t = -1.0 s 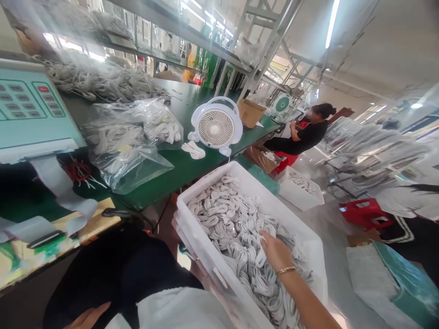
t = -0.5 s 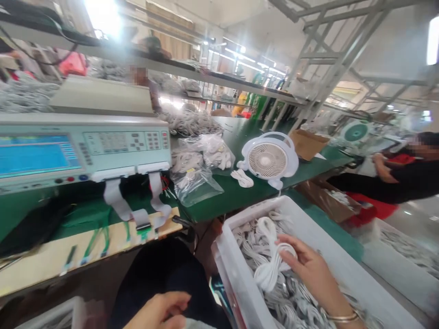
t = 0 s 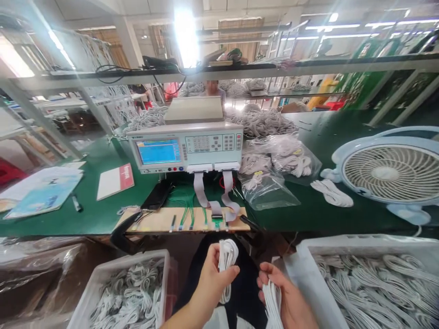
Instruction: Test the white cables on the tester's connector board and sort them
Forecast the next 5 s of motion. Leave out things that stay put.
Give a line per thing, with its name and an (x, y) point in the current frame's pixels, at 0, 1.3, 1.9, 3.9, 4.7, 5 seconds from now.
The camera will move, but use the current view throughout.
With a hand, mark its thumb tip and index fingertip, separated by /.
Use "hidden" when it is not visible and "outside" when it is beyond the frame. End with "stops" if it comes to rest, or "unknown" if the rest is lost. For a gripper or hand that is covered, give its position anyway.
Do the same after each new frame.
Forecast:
coiled white cable: (272, 303) (245, 284) (235, 272) (229, 290) (228, 288) (220, 276)
left hand: (237, 266)/(228, 251) (220, 239)/(222, 245) (218, 235)/(215, 241) (194, 303)/(195, 281) (227, 271)/(224, 275) (223, 262)/(218, 264)
right hand: (264, 270)/(262, 266) (229, 244)/(228, 243) (227, 231)/(225, 233) (214, 246)/(214, 256) (226, 260)/(228, 251) (225, 261)/(223, 250)

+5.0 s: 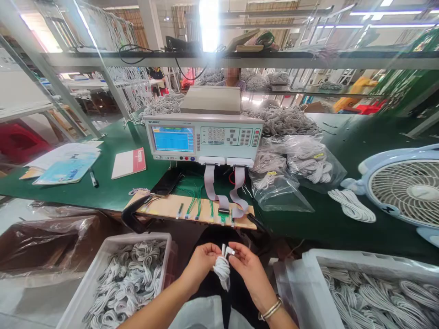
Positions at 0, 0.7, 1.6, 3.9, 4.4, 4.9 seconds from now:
coiled white cable: (222, 270) (230, 258) (232, 246) (217, 270) hidden hidden
coiled white cable: hidden hidden hidden hidden (367, 326) (250, 279)
left hand: (227, 257)/(221, 258) (227, 244)/(223, 241) (225, 233)/(221, 237) unknown
right hand: (229, 257)/(228, 245) (230, 241)/(230, 244) (234, 229)/(233, 232) (235, 266)/(233, 271) outside (252, 281)/(248, 291)

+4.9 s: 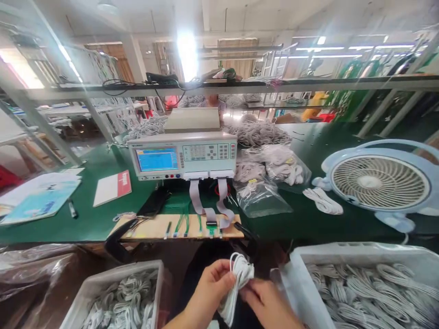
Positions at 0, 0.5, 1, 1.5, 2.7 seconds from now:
coiled white cable: (235, 283) (221, 267) (222, 265) (219, 259) (215, 255)
left hand: (237, 273)/(239, 265) (226, 270)/(222, 256) (217, 257)/(222, 252) (209, 240)/(207, 248) (207, 230)/(217, 237)
right hand: (238, 285)/(236, 298) (230, 253)/(228, 263) (220, 240)/(217, 244) (219, 238)/(216, 240) (214, 235)/(212, 241)

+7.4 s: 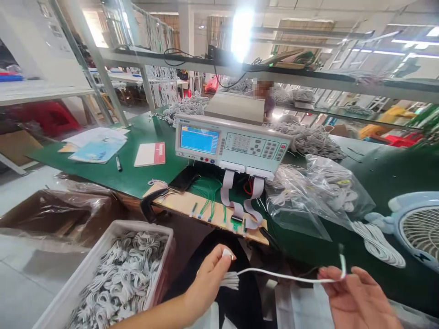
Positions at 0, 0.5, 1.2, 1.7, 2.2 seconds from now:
coiled white cable with loose end: (231, 279) (233, 259) (238, 265) (238, 260) (237, 254)
left hand: (229, 253)/(237, 259) (237, 239)/(235, 243) stops
right hand: (349, 274)/(345, 263) (272, 268)/(263, 259) (250, 257)/(249, 261) (249, 246)/(247, 253) (246, 240)/(245, 248)

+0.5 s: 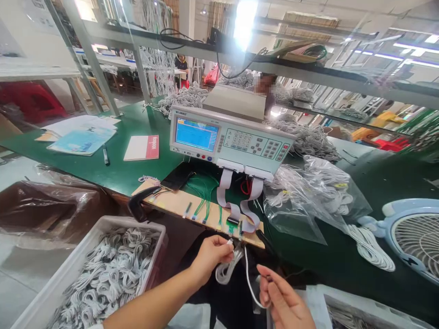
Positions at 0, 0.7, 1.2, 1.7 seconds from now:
right hand: (271, 280)/(261, 268) (246, 264)/(244, 268) (245, 252)/(242, 259) (243, 245)/(241, 254)

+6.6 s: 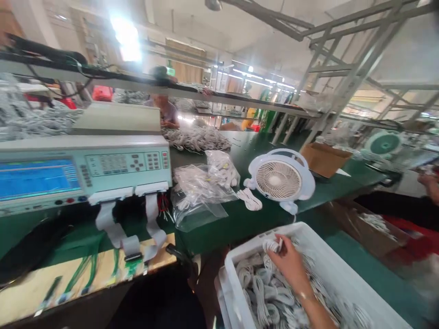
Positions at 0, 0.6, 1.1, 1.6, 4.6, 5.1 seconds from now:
coiled white cable: (272, 246) (207, 284) outside (129, 317) hidden hidden

